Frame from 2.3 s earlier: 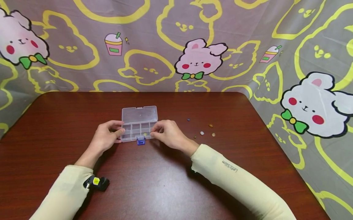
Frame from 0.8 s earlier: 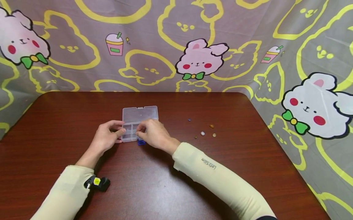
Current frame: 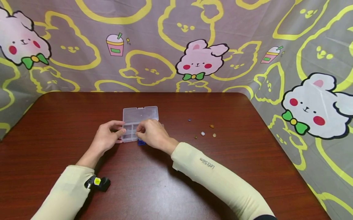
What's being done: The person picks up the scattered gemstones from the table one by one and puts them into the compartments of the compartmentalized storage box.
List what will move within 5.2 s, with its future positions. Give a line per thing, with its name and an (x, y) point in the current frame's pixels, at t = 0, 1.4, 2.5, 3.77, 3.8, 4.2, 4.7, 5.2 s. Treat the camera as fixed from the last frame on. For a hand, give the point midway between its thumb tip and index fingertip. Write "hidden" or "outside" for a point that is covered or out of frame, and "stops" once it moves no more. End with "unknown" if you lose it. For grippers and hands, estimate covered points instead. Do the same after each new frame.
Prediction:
right hand: (136, 133) (168, 142) (208, 144) (216, 137) stops

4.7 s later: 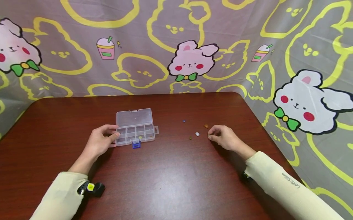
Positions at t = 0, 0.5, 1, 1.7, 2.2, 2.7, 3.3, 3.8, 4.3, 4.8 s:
pale yellow gemstone: (209, 136) (209, 138) (209, 137) (200, 137) (191, 137) (180, 137) (166, 137) (157, 137) (148, 137) (137, 137)
right hand: (209, 136) (210, 138) (210, 138) (200, 138) (191, 138) (181, 138) (167, 138) (157, 138) (148, 138) (136, 139)

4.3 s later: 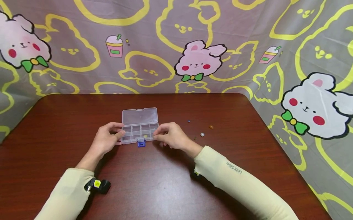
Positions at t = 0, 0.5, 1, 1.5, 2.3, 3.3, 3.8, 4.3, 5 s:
pale yellow gemstone: (154, 136) (143, 136) (134, 135) (128, 134) (126, 135) hidden hidden (130, 140) (130, 140)
right hand: (153, 137) (142, 137) (133, 136) (127, 135) (125, 136) (127, 136) (135, 136) (154, 136) (183, 142)

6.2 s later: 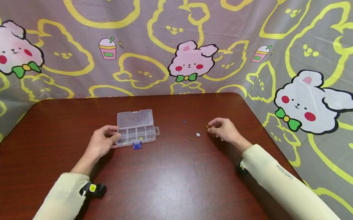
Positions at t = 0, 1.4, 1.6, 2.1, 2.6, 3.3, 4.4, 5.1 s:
orange gemstone: (207, 127) (207, 127) (206, 127) (207, 128) (207, 128) (203, 130) (190, 131) (178, 130)
right hand: (209, 128) (207, 127) (207, 127) (207, 128) (208, 128) (205, 130) (191, 132) (179, 132)

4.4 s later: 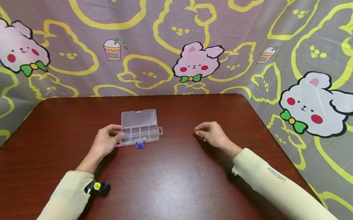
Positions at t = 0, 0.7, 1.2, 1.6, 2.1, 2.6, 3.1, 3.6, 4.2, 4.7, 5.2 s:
orange gemstone: (195, 131) (183, 131) (175, 129) (168, 128) (160, 127) (154, 126) (153, 126) (153, 127) (152, 130) stops
right hand: (195, 132) (183, 132) (176, 131) (169, 129) (160, 127) (154, 127) (153, 127) (153, 127) (156, 127) (168, 128) (179, 131)

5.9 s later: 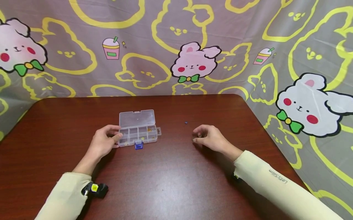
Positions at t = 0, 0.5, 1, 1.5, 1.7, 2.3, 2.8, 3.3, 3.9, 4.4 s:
bluish white gemstone: (199, 134) (199, 134) (200, 135) (200, 136) (200, 136) (200, 135) (198, 134) (191, 133) (179, 133) (168, 132)
right hand: (193, 137) (199, 138) (200, 137) (199, 137) (199, 137) (199, 137) (196, 135) (190, 134) (178, 134) (166, 133)

